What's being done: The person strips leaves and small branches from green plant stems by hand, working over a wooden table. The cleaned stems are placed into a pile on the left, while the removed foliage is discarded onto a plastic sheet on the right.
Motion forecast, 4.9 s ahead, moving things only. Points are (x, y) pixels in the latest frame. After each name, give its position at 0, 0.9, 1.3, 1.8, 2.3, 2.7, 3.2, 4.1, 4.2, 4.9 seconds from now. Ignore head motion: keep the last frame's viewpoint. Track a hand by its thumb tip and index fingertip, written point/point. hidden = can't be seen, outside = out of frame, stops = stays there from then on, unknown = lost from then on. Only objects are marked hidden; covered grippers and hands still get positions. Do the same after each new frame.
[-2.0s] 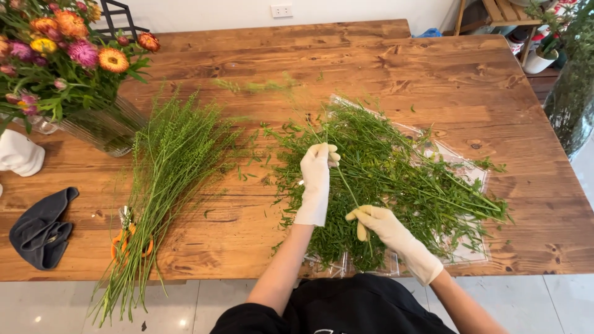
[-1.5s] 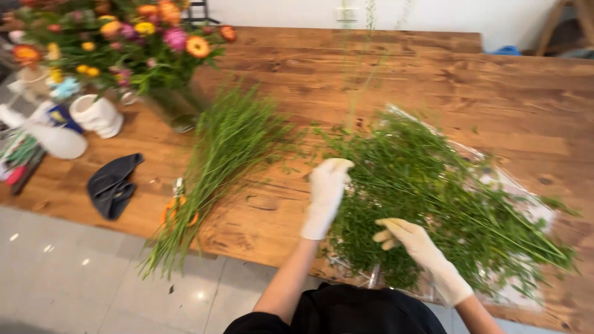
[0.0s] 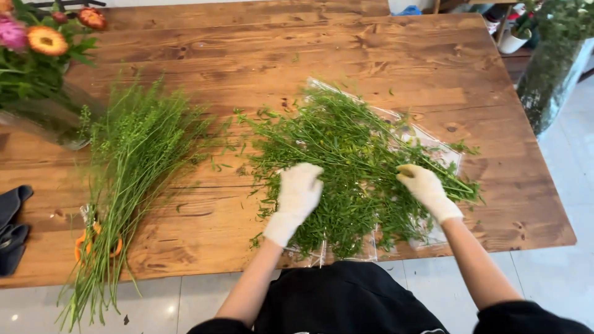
thin branching green stem: (373, 158) (356, 129) (326, 140) (315, 153) (289, 147) (343, 171) (343, 171) (341, 176) (345, 177) (336, 204)
left hand: (315, 182)/(318, 172) (330, 125)/(324, 118) (315, 123)/(312, 135) (291, 133)/(276, 156) (216, 130)/(224, 140) (322, 135)/(318, 146) (325, 161)/(322, 171) (334, 166)/(338, 166) (336, 175)/(329, 179) (303, 161)/(304, 164)
right hand: (398, 177)/(396, 168) (399, 160)/(398, 152) (338, 144)/(342, 129) (336, 169)/(339, 171) (433, 182)/(425, 181) (368, 150)/(361, 150) (357, 171)/(353, 180) (346, 184)/(342, 181) (351, 187)/(348, 183) (351, 221)/(350, 214)

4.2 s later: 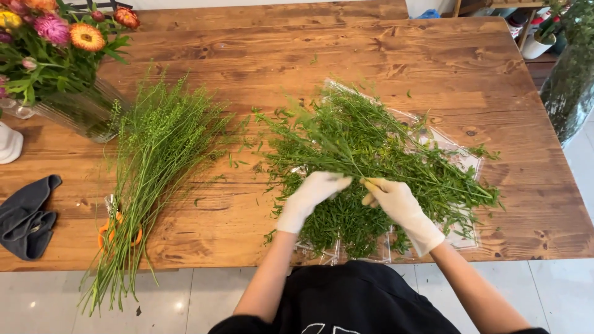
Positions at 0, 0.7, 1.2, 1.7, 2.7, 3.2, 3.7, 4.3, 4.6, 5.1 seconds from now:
thin branching green stem: (360, 176) (350, 203) (334, 181) (335, 185) (343, 182) (339, 180) (338, 178) (351, 175) (347, 175) (339, 169)
left hand: (351, 173)/(344, 177) (318, 159)/(319, 162) (326, 159)/(323, 162) (323, 162)/(322, 165) (322, 162)/(323, 162) (338, 158)/(333, 156) (311, 157)/(317, 160) (305, 150)/(294, 151) (307, 140)/(307, 142) (320, 132)/(317, 135)
right hand: (366, 186)/(362, 182) (364, 221)/(363, 214) (326, 167)/(325, 163) (326, 177)/(323, 176) (355, 171)/(353, 169) (327, 172)/(324, 173) (335, 185)/(336, 193) (357, 184)/(351, 192) (357, 179)/(355, 176) (319, 150)/(319, 140)

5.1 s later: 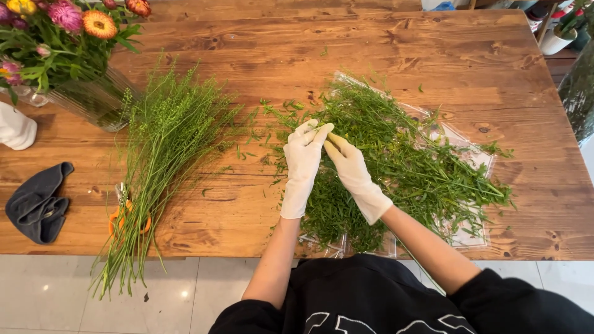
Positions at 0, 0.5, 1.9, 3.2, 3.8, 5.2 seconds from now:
thin branching green stem: (348, 162) (339, 162) (349, 156) (355, 187) (346, 184) (359, 171)
left hand: (331, 124)/(327, 127) (300, 126)/(309, 136) (330, 124)/(331, 130) (312, 136)/(315, 138) (316, 132)/(316, 131) (342, 137)/(338, 141)
right hand: (328, 143)/(328, 133) (330, 165)/(335, 169) (326, 138)/(333, 127) (389, 153)/(379, 143) (317, 129)/(311, 138) (363, 175)/(355, 183)

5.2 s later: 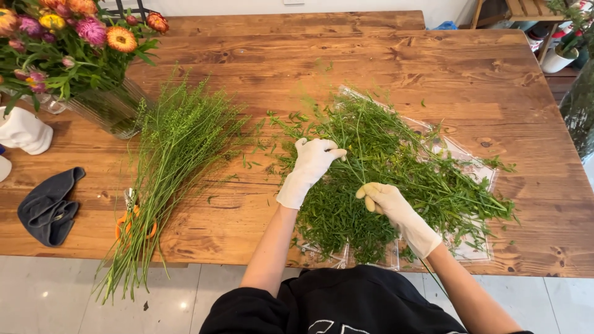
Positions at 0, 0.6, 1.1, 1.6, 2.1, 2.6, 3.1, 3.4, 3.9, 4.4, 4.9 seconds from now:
thin branching green stem: (362, 183) (380, 179) (385, 180) (380, 174) (373, 181) (375, 183) (373, 177) (379, 177) (389, 178) (377, 187) (390, 177)
left hand: (346, 150)/(342, 153) (348, 145)/(349, 137) (328, 143)/(332, 143) (365, 173)/(369, 179) (362, 163)/(352, 151) (337, 139)/(332, 140) (374, 165)/(370, 168) (377, 173)/(370, 176) (368, 170)/(364, 171) (347, 142)/(340, 128) (318, 135)/(316, 139)
right hand: (366, 187)/(358, 195) (390, 184)/(380, 198) (395, 184)/(385, 198) (382, 177)/(372, 187) (372, 185)/(366, 192) (372, 188)/(368, 194) (373, 183)/(371, 186) (382, 185)/(379, 185) (390, 185)/(385, 187) (378, 194)/(373, 199) (393, 179)/(385, 186)

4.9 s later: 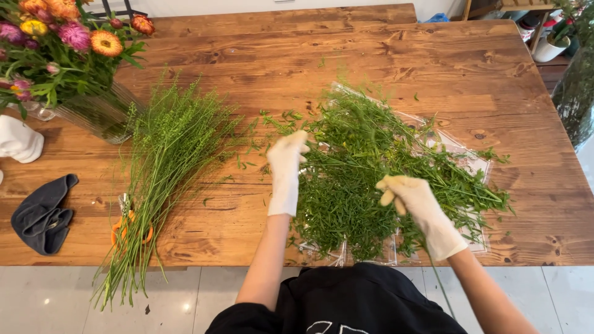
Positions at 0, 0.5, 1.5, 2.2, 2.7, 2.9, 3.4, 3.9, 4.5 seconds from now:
thin branching green stem: (383, 176) (394, 83) (154, 177) hidden hidden hidden hidden hidden hidden
thin branching green stem: hidden hidden hidden (362, 161) (373, 151) (366, 155) (347, 151) (336, 153) (358, 158)
left hand: (311, 136)/(308, 141) (370, 150)/(376, 149) (127, 228)/(125, 227) (228, 188)/(227, 176) (339, 142)/(330, 140) (334, 130)/(332, 137) (343, 139)/(340, 140) (304, 135)/(303, 141) (322, 128)/(322, 133)
right hand: (386, 178)/(378, 185) (400, 50)/(386, 56) (411, 170)/(406, 169) (390, 170)/(392, 166) (410, 170)/(412, 161) (408, 178)/(409, 170) (353, 156)/(356, 151) (386, 182)/(389, 182) (411, 158)/(415, 141)

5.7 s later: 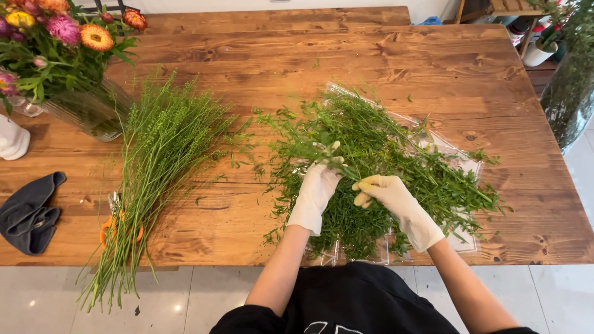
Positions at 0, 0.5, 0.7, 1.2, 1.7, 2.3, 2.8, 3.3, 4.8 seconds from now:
thin branching green stem: (355, 177) (345, 193) (346, 192) (340, 198) (350, 181) (348, 175) (333, 169) (330, 170) (338, 173)
left hand: (331, 160)/(334, 151) (324, 145)/(341, 145) (335, 166)/(342, 169) (312, 170)/(316, 170) (326, 185)/(325, 192) (310, 136)/(308, 137) (316, 139)/(320, 140) (298, 135)/(308, 141) (327, 148)/(323, 149)
right hand: (357, 186)/(353, 189) (354, 188)/(344, 193) (340, 163)/(334, 165) (333, 189)/(329, 197) (354, 181)/(349, 185) (351, 187)/(354, 182) (318, 155)/(320, 154) (327, 177)/(333, 180) (324, 159)/(324, 157)

